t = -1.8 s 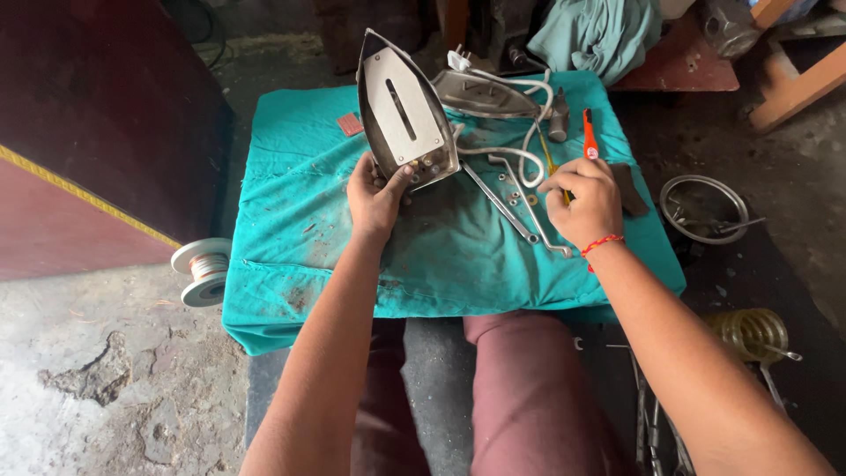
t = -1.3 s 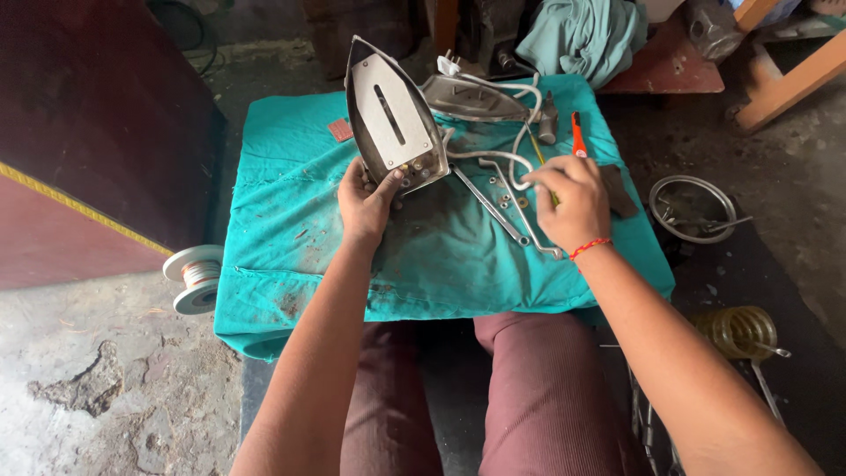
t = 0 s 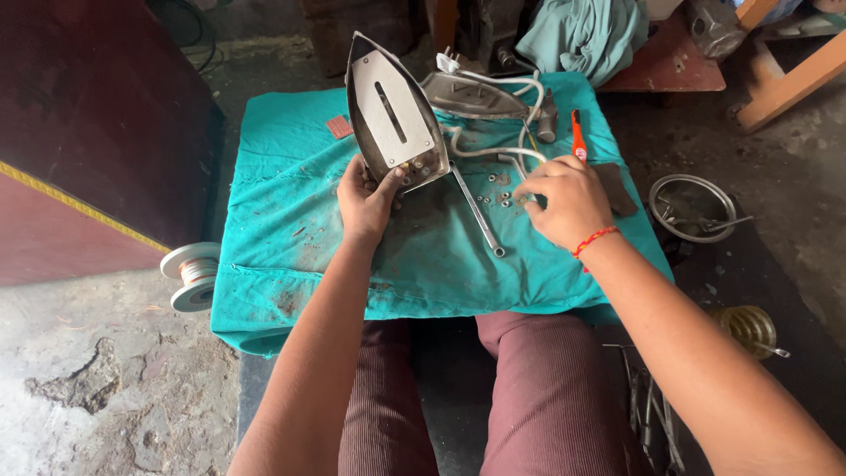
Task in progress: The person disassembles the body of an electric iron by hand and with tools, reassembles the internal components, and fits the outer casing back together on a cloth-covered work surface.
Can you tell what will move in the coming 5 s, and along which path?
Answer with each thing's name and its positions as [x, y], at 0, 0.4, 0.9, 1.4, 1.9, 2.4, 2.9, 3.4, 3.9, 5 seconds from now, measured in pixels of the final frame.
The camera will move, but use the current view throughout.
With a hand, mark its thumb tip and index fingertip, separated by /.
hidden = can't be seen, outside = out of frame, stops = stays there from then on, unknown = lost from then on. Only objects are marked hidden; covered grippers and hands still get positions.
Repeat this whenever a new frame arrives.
offset silver ring spanner: [518, 167] [521, 184] [525, 207] stops
small metal nut: [481, 198] [481, 201] [409, 173] [400, 174] stops
right hand: [524, 204]/[519, 198] [494, 203]/[490, 204] [411, 175]/[416, 174] [407, 175]/[410, 174] stops

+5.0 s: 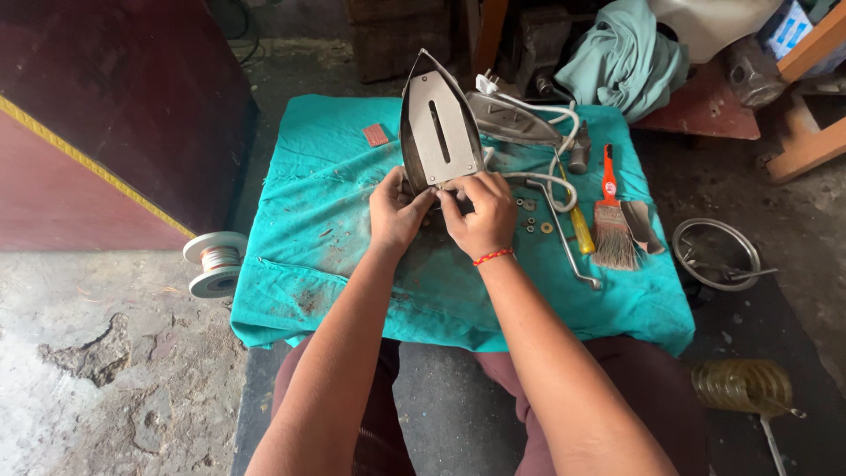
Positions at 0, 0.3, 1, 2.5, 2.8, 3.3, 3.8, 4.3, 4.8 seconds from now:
right hand: [444, 191]/[449, 190] [450, 193]/[453, 193] [446, 190]/[448, 187] [449, 196]/[448, 189] [449, 195]/[449, 189] [448, 197]/[450, 194] [450, 197]/[449, 193] [514, 190]/[513, 187] [506, 216]/[503, 213]

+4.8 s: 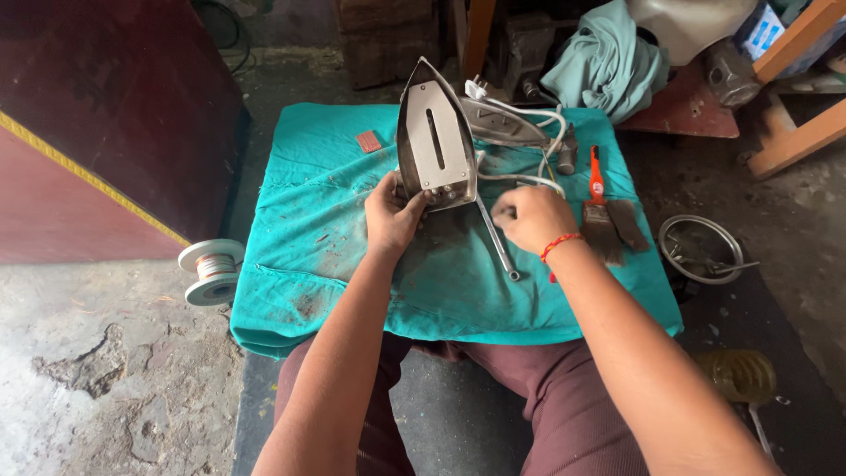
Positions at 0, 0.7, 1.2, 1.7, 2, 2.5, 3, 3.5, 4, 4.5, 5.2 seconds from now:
small metal nut: [504, 216] [453, 191] [453, 189] [453, 189] [449, 188] [450, 187] [450, 188] [454, 191] [455, 193] [451, 190] hidden
right hand: [497, 214]/[493, 211] [451, 190]/[454, 188] [452, 191]/[455, 190] [453, 189]/[457, 186] [451, 192]/[454, 191] [449, 189]/[455, 187] [448, 190]/[454, 190] [443, 185]/[460, 192] [454, 192]/[457, 194] [453, 193]/[455, 193] [451, 189]/[458, 161]

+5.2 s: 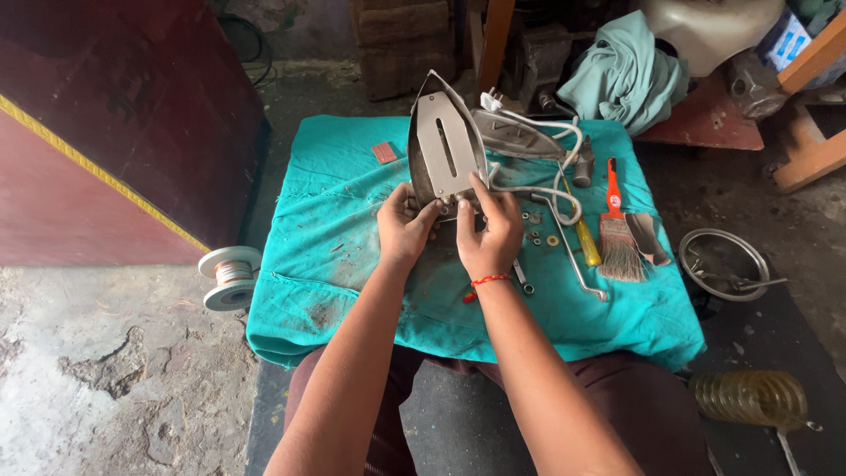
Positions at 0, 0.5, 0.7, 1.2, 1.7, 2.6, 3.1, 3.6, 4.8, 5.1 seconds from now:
long silver ring spanner: [520, 272] [520, 272] [520, 272] [520, 272] [520, 272] [520, 272] [509, 237] [501, 210] [502, 228] [526, 216]
right hand: [464, 202]/[472, 174] [457, 201]/[461, 173] [458, 201]/[461, 172] [459, 204]/[458, 173] [464, 201]/[471, 178] [463, 205]/[469, 190] [484, 201]/[484, 199] [502, 216]/[504, 213] [483, 208]/[481, 212] [522, 206]/[507, 206]

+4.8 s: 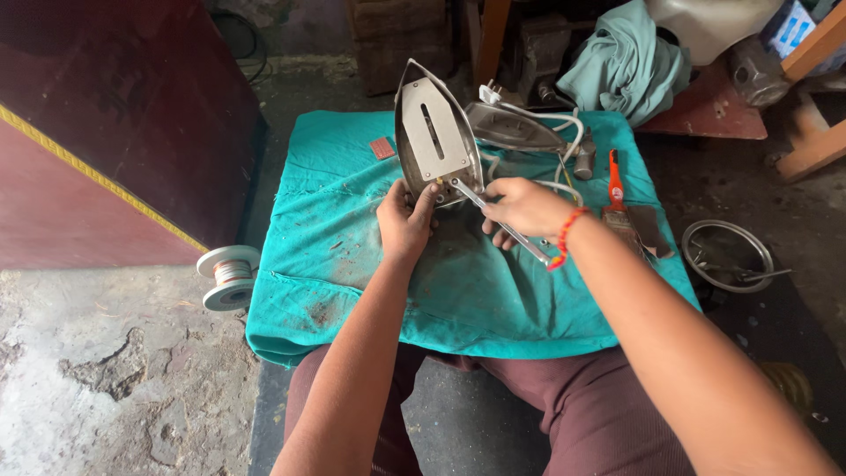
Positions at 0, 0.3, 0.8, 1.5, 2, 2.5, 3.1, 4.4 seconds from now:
metal iron casing with slotted plate: [435, 136] [437, 135] [441, 134] [443, 136] [443, 134] [444, 133] [444, 134] [455, 139]
long silver ring spanner: [502, 222] [527, 210] [511, 266] hidden hidden hidden hidden hidden
right hand: [483, 203]/[481, 207] [523, 199]/[508, 200] [465, 191]/[466, 186] [449, 189]/[448, 187] [444, 188]/[450, 189] [465, 186]/[467, 181] [458, 186]/[465, 185] [468, 180]/[470, 178]

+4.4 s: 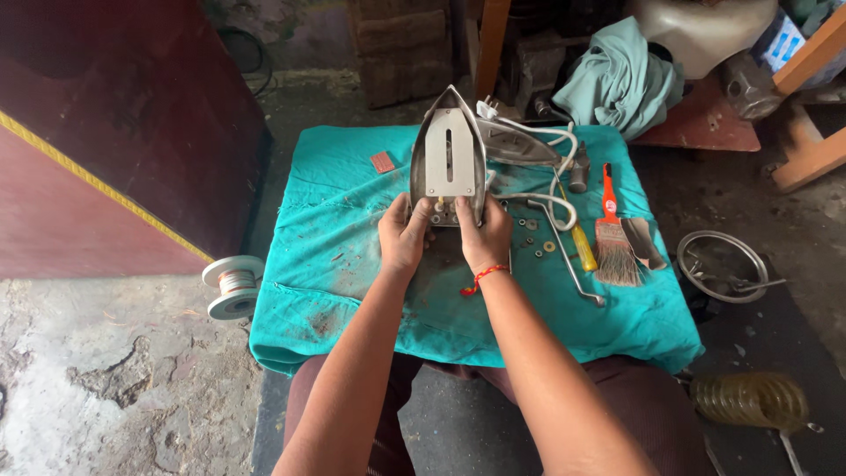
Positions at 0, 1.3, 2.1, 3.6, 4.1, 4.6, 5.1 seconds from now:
left hand: [428, 200]/[427, 211] [432, 204]/[431, 201] [435, 212]/[420, 213] [438, 223]/[432, 214] stops

